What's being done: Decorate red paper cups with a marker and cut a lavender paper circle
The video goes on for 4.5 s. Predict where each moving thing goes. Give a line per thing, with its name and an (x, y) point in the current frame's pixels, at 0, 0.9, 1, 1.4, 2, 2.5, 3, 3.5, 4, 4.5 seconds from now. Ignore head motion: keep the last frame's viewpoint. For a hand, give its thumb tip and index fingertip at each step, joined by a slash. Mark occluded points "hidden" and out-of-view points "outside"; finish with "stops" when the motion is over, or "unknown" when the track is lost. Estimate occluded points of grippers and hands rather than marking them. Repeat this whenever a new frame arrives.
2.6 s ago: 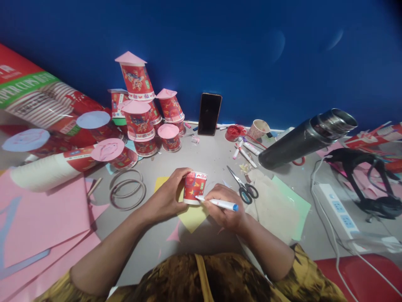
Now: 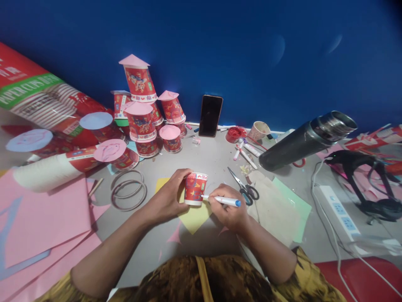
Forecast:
red patterned paper cup: (195, 189) (196, 189) (195, 189) (195, 189) (187, 177) (177, 182) (179, 191) (184, 198) (202, 173) (191, 175)
white marker with blue end: (223, 200) (220, 199) (220, 199) (232, 193) (225, 184) (224, 186) (221, 196) (220, 206) (227, 190) (219, 186)
left hand: (189, 201)/(195, 175) (186, 202)/(196, 175) (185, 202)/(195, 175) (188, 202)/(196, 175) (180, 190)/(185, 164) (161, 166)/(187, 171) (167, 167)/(193, 179) (178, 172)/(200, 187) (193, 193)/(183, 154) (190, 191)/(184, 161)
right hand: (211, 195)/(210, 202) (208, 196)/(207, 201) (208, 197)/(207, 202) (219, 189)/(215, 191) (218, 183)/(213, 177) (217, 184)/(212, 181) (209, 195)/(207, 194) (205, 208)/(204, 206) (219, 183)/(218, 185) (210, 186)/(209, 181)

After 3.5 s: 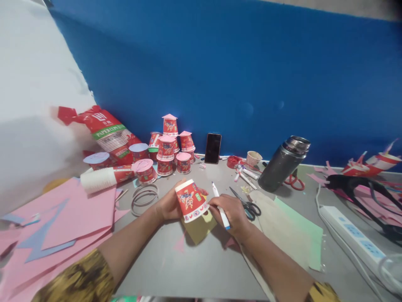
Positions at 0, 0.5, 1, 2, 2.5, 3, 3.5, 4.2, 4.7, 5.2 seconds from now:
red patterned paper cup: (191, 200) (206, 183) (198, 183) (201, 190) (199, 193) stops
white marker with blue end: (220, 207) (228, 198) (221, 196) (218, 185) (218, 186) (228, 190) (222, 192) stops
left hand: (189, 179)/(204, 196) (198, 196)/(193, 168) (196, 197)/(193, 172) (198, 205)/(197, 174) (194, 205)/(199, 179) (195, 205)/(201, 181) stops
right hand: (208, 206)/(207, 209) (220, 191)/(220, 195) (214, 196)/(213, 192) (207, 209)/(209, 179) (216, 200)/(211, 178) (219, 187)/(216, 188) (213, 190)/(210, 191) stops

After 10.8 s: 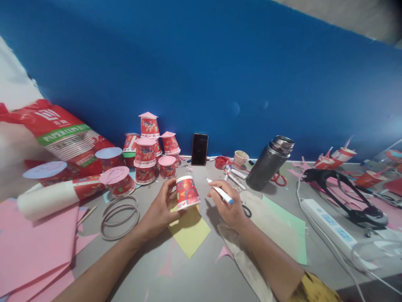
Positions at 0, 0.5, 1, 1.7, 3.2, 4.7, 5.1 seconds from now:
red patterned paper cup: (187, 192) (186, 192) (189, 196) (192, 204) stops
white marker with blue end: (220, 191) (212, 199) (208, 208) (220, 195) stops
left hand: (188, 209)/(180, 181) (193, 211)/(180, 183) (189, 210)/(183, 181) (191, 216)/(191, 188) (193, 217)/(192, 189) (184, 218)/(195, 191) (186, 218)/(194, 191)
right hand: (211, 192)/(209, 187) (203, 202)/(202, 194) (200, 207)/(196, 202) (209, 193)/(207, 195) (209, 192)/(206, 195) (207, 194)/(204, 197) (206, 196)/(202, 198)

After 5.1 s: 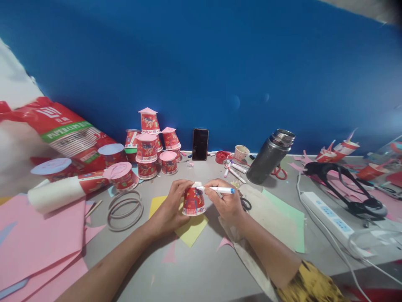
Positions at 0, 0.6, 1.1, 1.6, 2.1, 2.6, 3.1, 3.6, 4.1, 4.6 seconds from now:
red patterned paper cup: (193, 200) (193, 200) (193, 199) (194, 199) (194, 199) (194, 200) (194, 196) (195, 196) (190, 188) (189, 189)
white marker with blue end: (217, 190) (216, 190) (216, 192) (216, 192) (216, 192) (215, 193) (219, 189) (225, 188) (228, 176) (221, 197)
left hand: (187, 211)/(195, 185) (186, 211)/(195, 184) (186, 211)/(195, 184) (186, 210)/(195, 184) (189, 209)/(195, 185) (187, 209)/(194, 184) (191, 208)/(192, 183) (192, 211)/(190, 183) (190, 202)/(181, 179) (193, 199)/(182, 179)
right hand: (206, 189)/(203, 191) (206, 189)/(203, 191) (206, 190)/(202, 195) (206, 191)/(202, 196) (206, 190)/(202, 194) (205, 192)/(202, 196) (208, 189)/(207, 192) (213, 185)/(214, 192) (219, 172)/(214, 174) (228, 204)/(216, 197)

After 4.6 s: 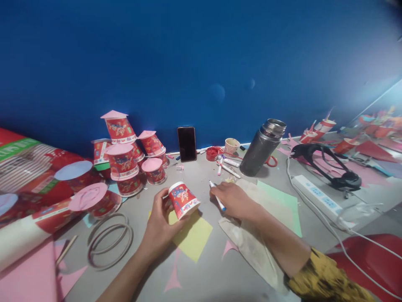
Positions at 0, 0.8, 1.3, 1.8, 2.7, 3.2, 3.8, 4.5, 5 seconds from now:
red patterned paper cup: (183, 200) (187, 197) (187, 200) (182, 191) (184, 203) (183, 203) (182, 200) stops
white marker with blue end: (218, 198) (222, 183) (224, 183) (295, 220) (211, 180) (210, 178) (212, 177) (209, 200) (206, 200)
left hand: (190, 212)/(173, 190) (192, 203)/(175, 186) (194, 215)/(174, 190) (182, 206)/(167, 180) (187, 213)/(178, 189) (189, 212)/(176, 188) (187, 218)/(170, 190) (189, 217)/(173, 185) (180, 212)/(175, 185)
right hand: (226, 204)/(213, 200) (218, 183)/(214, 185) (218, 181)/(213, 182) (281, 221)/(271, 216) (208, 173)/(207, 182) (208, 174)/(207, 178) (208, 174)/(203, 180) (200, 201)/(198, 203) (198, 204)/(194, 203)

